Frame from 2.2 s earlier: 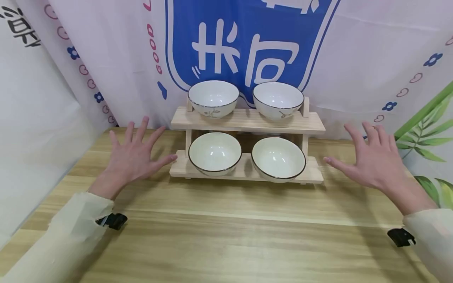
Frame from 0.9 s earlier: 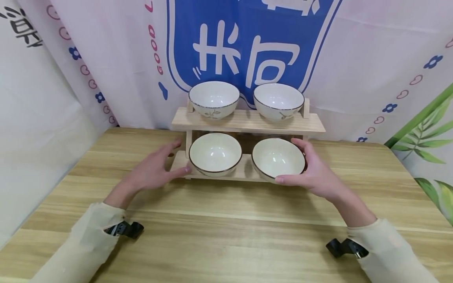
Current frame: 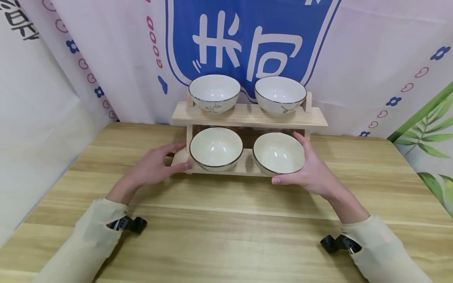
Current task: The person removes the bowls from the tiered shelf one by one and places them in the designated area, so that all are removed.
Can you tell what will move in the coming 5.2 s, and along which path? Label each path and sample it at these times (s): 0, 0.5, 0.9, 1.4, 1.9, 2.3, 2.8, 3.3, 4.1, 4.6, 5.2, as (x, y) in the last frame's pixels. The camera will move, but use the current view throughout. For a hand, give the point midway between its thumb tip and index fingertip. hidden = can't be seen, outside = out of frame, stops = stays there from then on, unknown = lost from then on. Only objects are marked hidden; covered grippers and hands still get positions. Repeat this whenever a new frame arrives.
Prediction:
cream bowl with brown rim: (279, 155) (279, 154) (278, 155) (280, 155) (284, 155) (280, 161) (270, 174) (263, 184) (245, 196) (231, 202) (216, 203)
right hand: (277, 152) (277, 153) (276, 153) (279, 153) (281, 154) (277, 160) (268, 172) (261, 181) (245, 193) (231, 198) (217, 198)

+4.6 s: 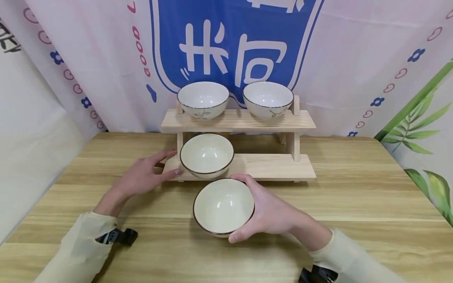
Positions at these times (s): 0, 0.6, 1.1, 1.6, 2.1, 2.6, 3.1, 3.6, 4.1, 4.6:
cream bowl with brown rim: (224, 208) (208, 209) (201, 211) stops
right hand: (223, 203) (209, 204) (203, 205) (199, 208) (200, 207) (216, 193) (224, 169) (218, 159) (211, 154) (206, 153)

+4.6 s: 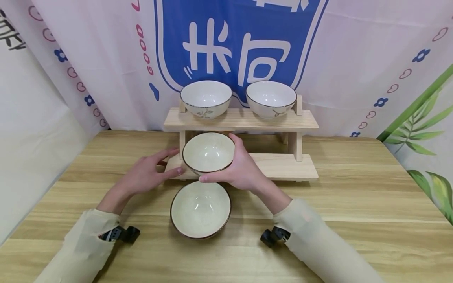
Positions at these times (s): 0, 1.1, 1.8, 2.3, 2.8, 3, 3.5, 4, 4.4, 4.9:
cream bowl with brown rim: (209, 154) (208, 154) (216, 156) (223, 157) (230, 161) (233, 164) (240, 168) (251, 176) (259, 184) (263, 193)
right hand: (209, 152) (207, 151) (215, 153) (222, 155) (230, 160) (232, 162) (239, 166) (250, 175) (258, 183) (261, 192)

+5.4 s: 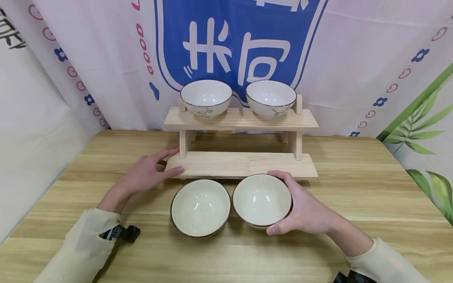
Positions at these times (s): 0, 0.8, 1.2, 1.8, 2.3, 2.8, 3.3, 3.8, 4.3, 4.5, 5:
right hand: (261, 199) (259, 203) (258, 203) (266, 176) (280, 122) (279, 100) (270, 97) (268, 95) (268, 94) (268, 94) (271, 99)

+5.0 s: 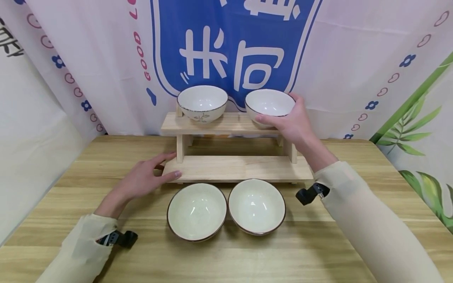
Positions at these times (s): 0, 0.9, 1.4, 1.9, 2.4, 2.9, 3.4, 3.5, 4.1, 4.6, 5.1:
white bowl with flower pattern: (270, 108) (284, 119) (293, 134) (302, 148) (310, 162) (318, 180) (319, 196) (319, 198) (316, 203) (312, 204) (308, 207)
right hand: (267, 104) (281, 116) (290, 132) (301, 147) (309, 163) (317, 181) (318, 193) (319, 195) (317, 202) (315, 204) (314, 190)

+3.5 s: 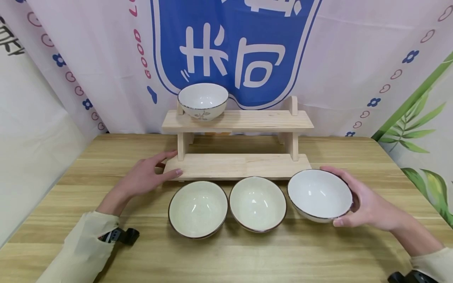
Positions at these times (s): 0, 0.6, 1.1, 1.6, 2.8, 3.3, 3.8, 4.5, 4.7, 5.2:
right hand: (320, 193) (319, 200) (316, 202) (316, 188) (252, 122) (227, 110) (214, 103) (205, 97) stops

